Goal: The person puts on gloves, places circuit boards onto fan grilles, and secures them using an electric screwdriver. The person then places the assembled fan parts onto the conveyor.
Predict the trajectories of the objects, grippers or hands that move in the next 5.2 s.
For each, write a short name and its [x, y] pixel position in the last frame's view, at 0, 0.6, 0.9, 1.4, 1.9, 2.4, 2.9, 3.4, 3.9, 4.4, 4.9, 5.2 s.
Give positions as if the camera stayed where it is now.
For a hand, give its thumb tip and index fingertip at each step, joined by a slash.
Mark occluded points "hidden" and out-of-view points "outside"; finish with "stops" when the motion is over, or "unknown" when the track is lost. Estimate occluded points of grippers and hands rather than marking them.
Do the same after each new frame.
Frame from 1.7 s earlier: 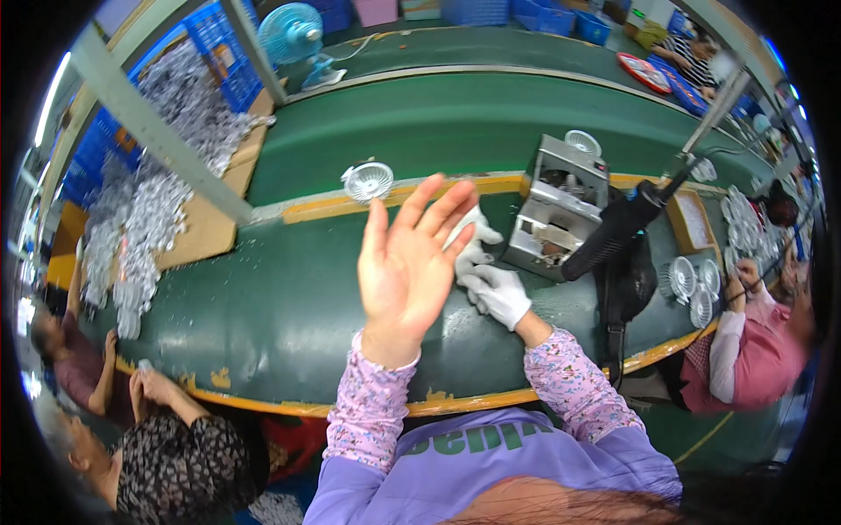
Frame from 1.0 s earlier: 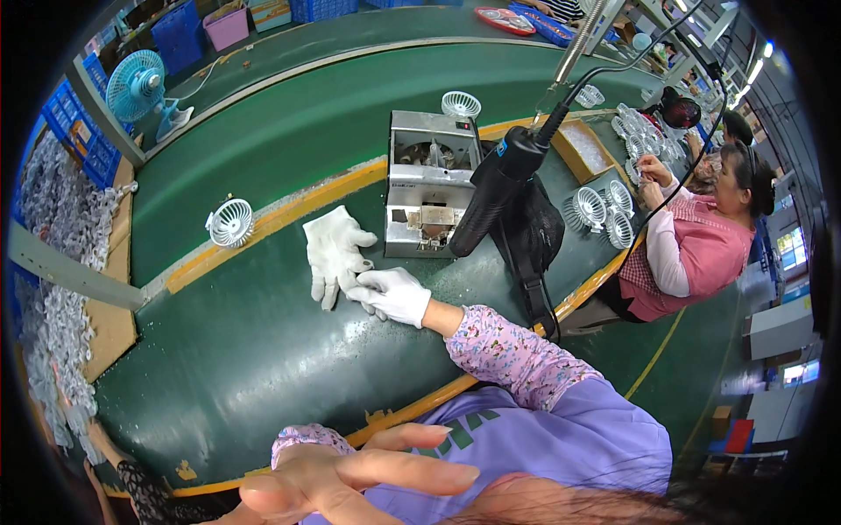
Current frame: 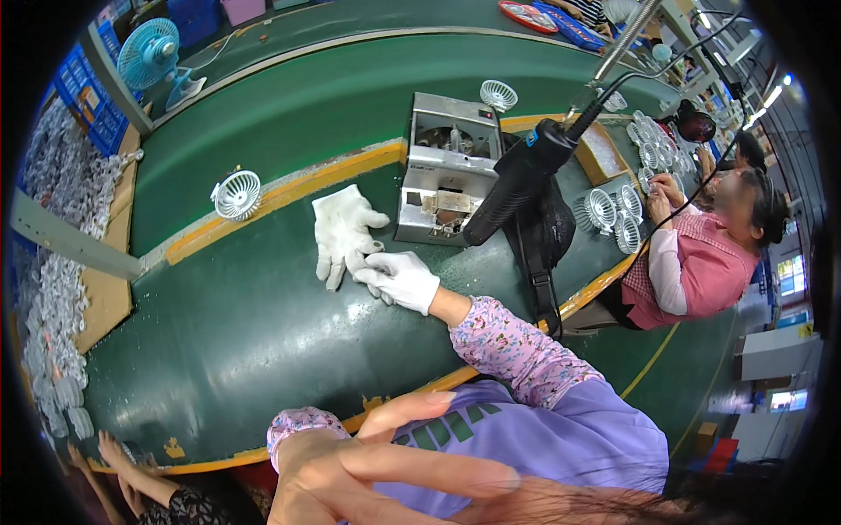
white work glove: [344, 232] [344, 232] [344, 232] [344, 232] [344, 232] [344, 232] [344, 232] [344, 232] [344, 232] [344, 232] [354, 278] [381, 295]
left hand: [443, 515]/[439, 403] outside/[177, 475] [301, 448]/[366, 400] [206, 275]/[298, 196] unknown
right hand: [355, 276]/[361, 285] [355, 275]/[364, 285] [355, 278]/[362, 286] [355, 272]/[370, 285] [356, 273]/[365, 283] [357, 273]/[367, 284] [357, 273]/[368, 284] [356, 275]/[364, 285] [359, 276]/[361, 284] [355, 276]/[366, 286] [368, 304]/[388, 292] [364, 263]/[365, 265]

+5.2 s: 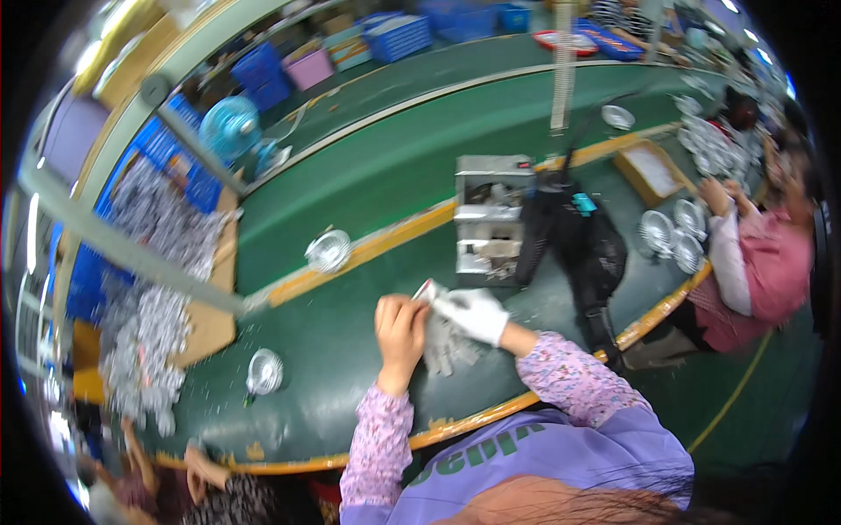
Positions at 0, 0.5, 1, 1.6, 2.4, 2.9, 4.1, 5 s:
black electric screwdriver: [540, 230] [540, 230] [540, 230] [540, 230] [534, 280] [543, 219] [494, 267] [482, 303]
white work glove: [444, 331] [434, 311] [421, 311] [387, 330] hidden hidden hidden hidden
white fan grille with circuit board: [264, 371] [264, 371] [264, 371] [264, 371] [375, 351] [460, 341] [479, 327] [465, 335]
white fan grille with circuit board: hidden [238, 394] [238, 394] [238, 394] [313, 360] [382, 343] stops
left hand: [425, 309]/[421, 305] [424, 315]/[423, 310] [406, 286]/[448, 300] [399, 296]/[398, 278] [374, 367]/[352, 348] [412, 319]/[406, 305] [485, 359]/[474, 354] [487, 356]/[479, 347]
right hand: [435, 306]/[439, 308] [427, 332]/[436, 327] [418, 359]/[424, 354] [430, 379]/[427, 375] [525, 294]/[509, 255] [543, 244]/[513, 197] [488, 303]/[473, 256] [477, 344]/[461, 296]

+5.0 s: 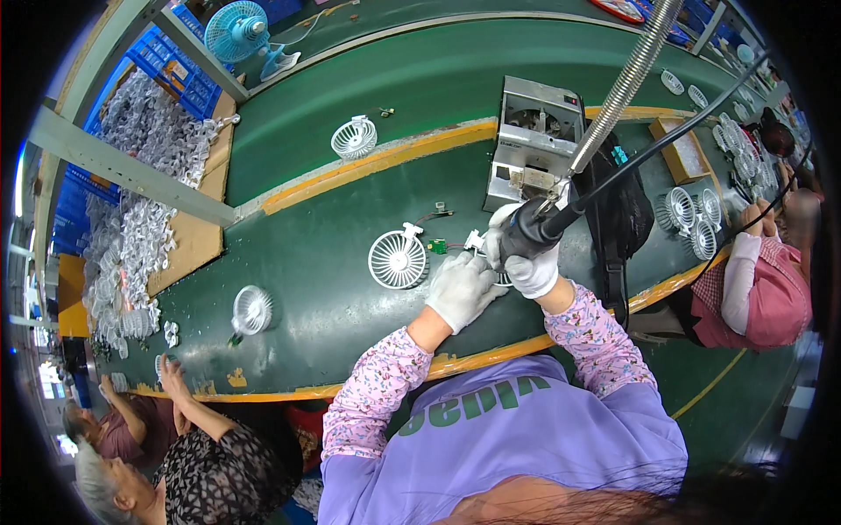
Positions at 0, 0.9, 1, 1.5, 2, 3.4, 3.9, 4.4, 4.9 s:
black electric screwdriver: [526, 231] [582, 166] [578, 177] [538, 234] [527, 223] [574, 201] [576, 147] [526, 194] [509, 183]
white fan grille with circuit board: [497, 264] [468, 67] stops
white fan grille with circuit board: [397, 260] [425, 273] [452, 280] [477, 268] [482, 266] [375, 214] [314, 129] stops
white fan grille with circuit board: [252, 310] [252, 310] [252, 310] [252, 310] [252, 310] [252, 310] [386, 217] [471, 258] [491, 256]
left hand: [499, 290]/[491, 279] [410, 245]/[400, 245] [434, 255]/[425, 253] [463, 280]/[456, 252] [480, 300]/[463, 274] [395, 240]/[373, 233] [405, 252]/[386, 240] [472, 288]/[460, 255] [469, 287]/[451, 270]
right hand: [510, 275]/[491, 220] [553, 194]/[547, 143] [558, 216]/[540, 157] [519, 274]/[500, 212] [517, 265]/[496, 206] [571, 234]/[537, 171] [526, 159]/[541, 133] [481, 224]/[488, 185] [470, 214]/[476, 180]

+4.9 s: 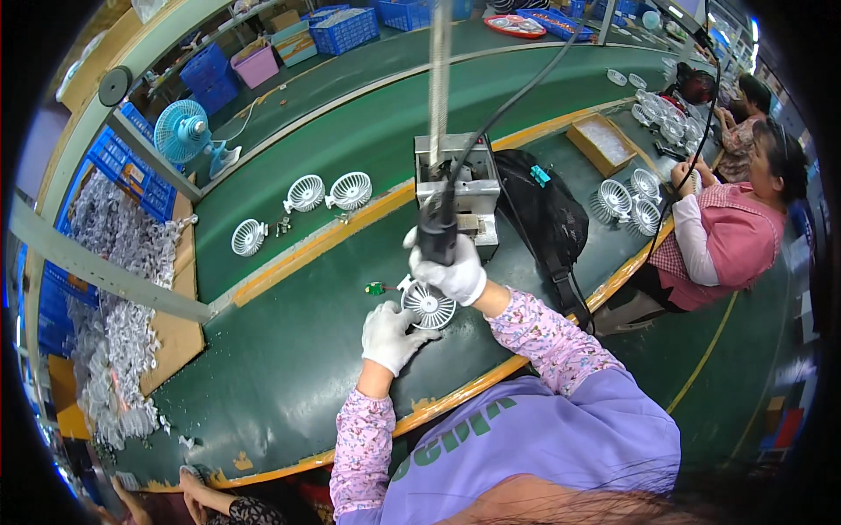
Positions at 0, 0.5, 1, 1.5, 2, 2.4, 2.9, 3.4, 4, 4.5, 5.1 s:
black electric screwdriver: [438, 234] [487, 197] [432, 271] [482, 245] [463, 271] [469, 264] [486, 202] [484, 193] [449, 229] [445, 227] [469, 204]
white fan grille with circuit board: [428, 302] [425, 306] [412, 318] [251, 289] [211, 251] stops
white fan grille with circuit board: hidden hidden hidden hidden [274, 374] [274, 374] [292, 356] [440, 293] stops
white fan grille with circuit board: [351, 190] [351, 190] [351, 190] [351, 190] [418, 124] [434, 124] stops
left hand: [434, 335]/[415, 323] [444, 331]/[425, 320] [445, 327]/[428, 317] [300, 296]/[281, 290] [410, 189]/[407, 166] [411, 276]/[410, 261] [322, 368]/[309, 366] [451, 321]/[438, 316] stops
right hand: [412, 269]/[411, 237] [447, 226]/[453, 194] [406, 306]/[404, 273] [467, 276]/[448, 244] [443, 310]/[429, 276] [438, 296]/[436, 267] [443, 229]/[448, 207] [443, 216]/[450, 195] [418, 259]/[421, 241] [416, 253]/[419, 235] [428, 238]/[433, 213]

